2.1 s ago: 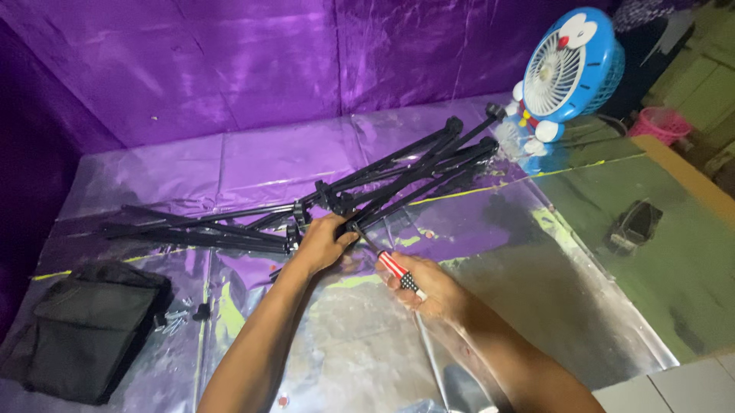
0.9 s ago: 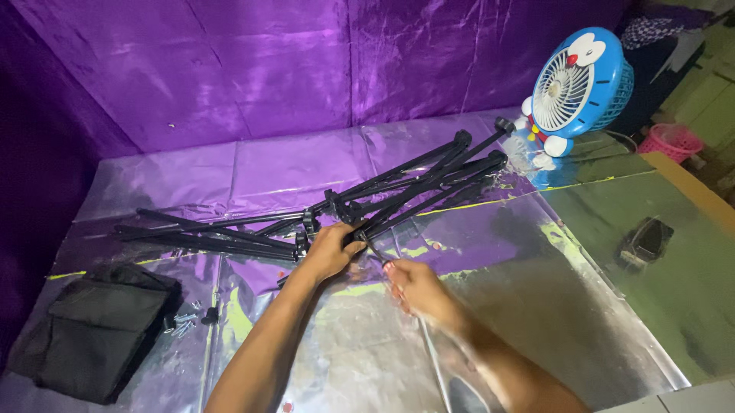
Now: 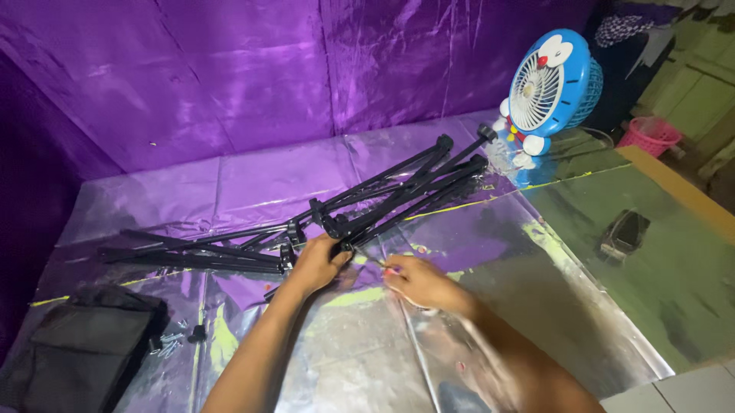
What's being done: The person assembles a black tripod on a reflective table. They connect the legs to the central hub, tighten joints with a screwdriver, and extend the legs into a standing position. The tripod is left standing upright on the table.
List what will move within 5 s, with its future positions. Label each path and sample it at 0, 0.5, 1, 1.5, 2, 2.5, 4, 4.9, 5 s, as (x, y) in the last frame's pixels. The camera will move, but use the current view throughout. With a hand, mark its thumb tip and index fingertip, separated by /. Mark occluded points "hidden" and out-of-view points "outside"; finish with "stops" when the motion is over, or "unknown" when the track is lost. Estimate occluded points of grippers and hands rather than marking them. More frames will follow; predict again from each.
screwdriver with flag-pattern handle: (390, 271) (500, 246) (508, 253) (516, 261) (524, 268) stops
black folding multi-leg frame: (393, 200) (397, 203) (388, 204) (393, 209) (437, 183) (400, 135) (394, 232) stops
left hand: (349, 254)/(348, 236) (349, 254)/(349, 240) (338, 264)/(341, 242) (291, 234)/(285, 223) (294, 230)/(286, 221) (287, 192)/(285, 179) (334, 244)/(324, 217) (263, 253)/(256, 234) (251, 248)/(243, 230)
right hand: (387, 276)/(385, 273) (502, 251)/(506, 238) (399, 220)/(387, 191) (406, 217)/(401, 210) (444, 193)/(443, 172) (421, 161)/(413, 140) (386, 269)/(382, 243) (391, 257)/(389, 239) (390, 255)/(388, 237)

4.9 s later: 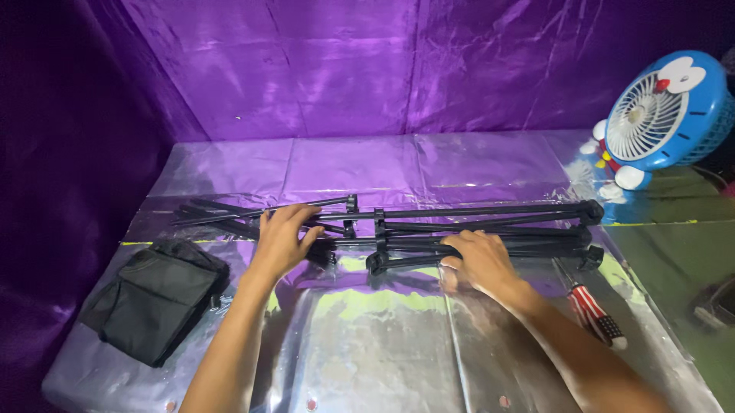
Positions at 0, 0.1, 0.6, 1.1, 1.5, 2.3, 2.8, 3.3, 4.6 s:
black folding multi-leg frame: (448, 235) (446, 233) (468, 238) stops
black crossed rod pair with end brackets: (255, 213) (255, 213) (268, 211) (266, 209) (274, 180) (510, 103) (519, 227) (518, 230) (523, 242)
left hand: (320, 231)/(317, 211) (310, 224)/(306, 206) (272, 219)/(274, 210) (259, 215)/(264, 206) (262, 205)/(266, 195) (483, 156)/(473, 140) (498, 235)/(480, 223) (508, 244)/(484, 221) (515, 254)/(493, 239)
right hand: (443, 261)/(444, 242) (442, 259)/(443, 240) (414, 217)/(428, 215) (306, 217)/(304, 202) (320, 184)/(316, 177) (435, 203)/(434, 192) (633, 195)/(632, 191) (603, 200)/(589, 219) (624, 255)/(609, 236)

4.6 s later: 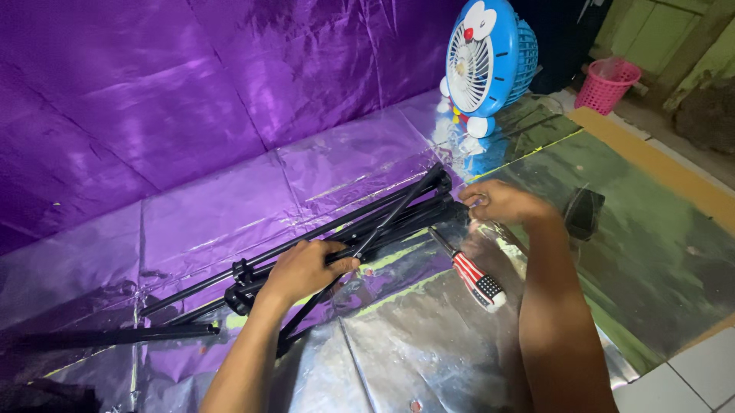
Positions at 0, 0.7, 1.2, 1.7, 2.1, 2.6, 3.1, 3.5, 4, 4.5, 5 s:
black folding multi-leg frame: (350, 239) (345, 243) (336, 247) (315, 260) (315, 260) (319, 258) (311, 262) (308, 263) (270, 293) stops
black crossed rod pair with end brackets: (356, 255) (321, 259) (254, 253) (314, 282) (330, 284) (353, 263) (369, 218) (355, 214) (346, 231) (353, 237) (372, 242)
left hand: (362, 265)/(346, 252) (322, 269)/(310, 259) (252, 265)/(245, 260) (312, 298)/(302, 282) (289, 297)/(293, 282) (245, 328)/(232, 314) (272, 308)/(247, 318) (276, 311)/(239, 321) (298, 262)/(258, 211) (301, 261)/(296, 229) (335, 272)/(326, 229)
right hand: (473, 212)/(459, 197) (462, 208)/(466, 197) (462, 207)/(472, 203) (385, 236)/(390, 186) (357, 246)/(363, 242) (374, 242)/(363, 228) (390, 214)/(385, 213) (381, 213)/(382, 225) (367, 228)/(371, 251) (381, 233)/(395, 249) (388, 241)/(402, 255)

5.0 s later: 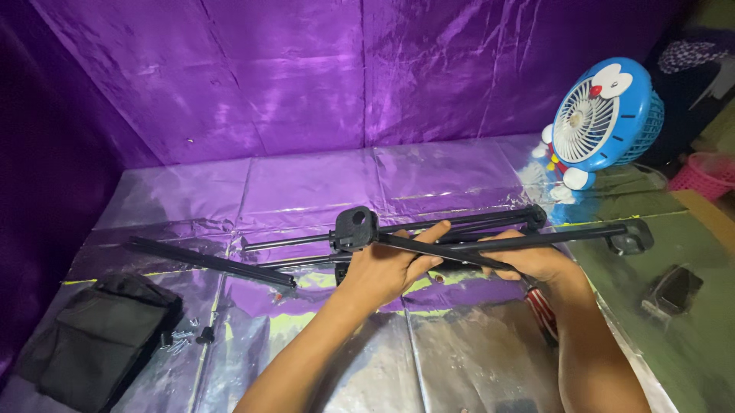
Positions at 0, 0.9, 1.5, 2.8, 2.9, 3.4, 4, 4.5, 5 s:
black crossed rod pair with end brackets: (462, 251) (513, 208) (520, 215) (418, 211) (417, 212) (449, 180) (431, 183) (424, 202) (430, 226)
left hand: (439, 263)/(444, 222) (446, 250)/(446, 225) (472, 300)/(484, 238) (394, 209)/(406, 201) (396, 208)/(407, 200) (440, 203)/(434, 164) (426, 192)/(435, 167) (418, 212)/(433, 200) (423, 230)/(425, 242)
right hand: (479, 254)/(487, 272) (507, 206)/(507, 172) (505, 201)/(513, 200) (476, 233)/(489, 209) (471, 237)/(479, 219) (451, 240)/(439, 227) (495, 211)/(512, 184) (476, 236)/(466, 219) (513, 226)/(500, 218)

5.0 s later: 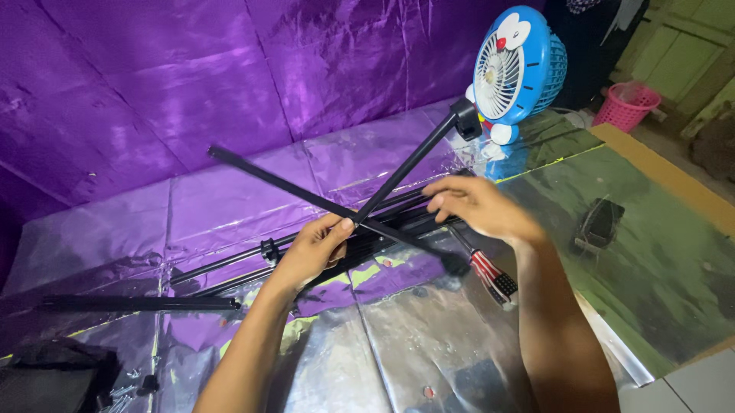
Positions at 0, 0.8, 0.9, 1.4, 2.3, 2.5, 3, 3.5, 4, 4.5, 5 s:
black folding multi-leg frame: (362, 239) (362, 239) (362, 239) (362, 239) (347, 246) (349, 245) (341, 226) (348, 223) (352, 229) stops
black crossed rod pair with end brackets: (358, 218) (351, 210) (344, 204) (348, 206) (392, 199) (391, 195) (381, 200) (371, 191) (346, 208) (342, 208) (328, 210)
left hand: (350, 224)/(357, 234) (342, 212)/(356, 208) (333, 206)/(350, 204) (331, 214)/(351, 206) (232, 269)/(239, 276) (256, 263)/(258, 258) (233, 238)/(213, 219) (245, 236)/(223, 216) (253, 243)/(229, 223) (253, 243)/(230, 223) (288, 262)/(286, 249)
right hand: (436, 200)/(424, 194) (459, 172)/(447, 156) (444, 193)/(434, 181) (383, 215)/(378, 193) (387, 196)/(380, 205) (384, 188)/(377, 197) (373, 197)/(365, 200) (355, 200)/(355, 184) (337, 224)/(343, 207) (330, 227)/(335, 209) (319, 223)/(328, 207)

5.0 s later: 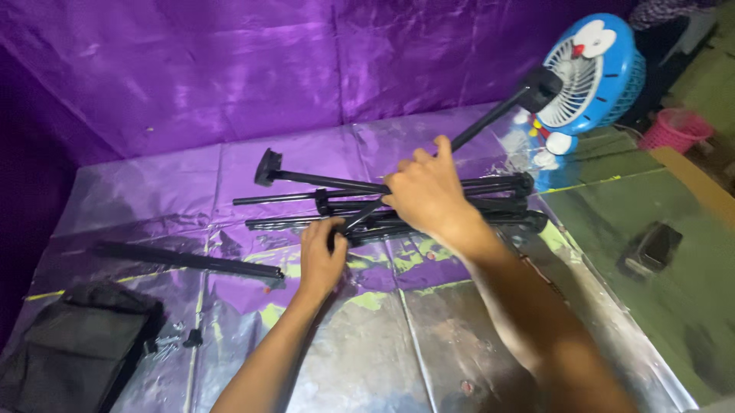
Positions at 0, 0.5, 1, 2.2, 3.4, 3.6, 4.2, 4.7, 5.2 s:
black crossed rod pair with end brackets: (396, 190) (405, 192) (420, 207) (427, 215) (431, 221) (426, 219) (421, 223) (424, 220) (424, 206)
left hand: (340, 237)/(339, 224) (353, 232)/(347, 227) (353, 235)/(348, 227) (359, 239)/(355, 228) (362, 241)/(359, 228) (360, 239)/(357, 227) (356, 241)/(349, 227) (330, 259)/(328, 227) (333, 259)/(333, 228)
right hand: (385, 202)/(395, 187) (389, 200)/(395, 183) (406, 220)/(412, 194) (529, 239)/(533, 229) (509, 250)/(519, 224) (505, 240)/(513, 225) (499, 239)/(508, 223) (500, 238)/(514, 220) (495, 238)/(516, 223)

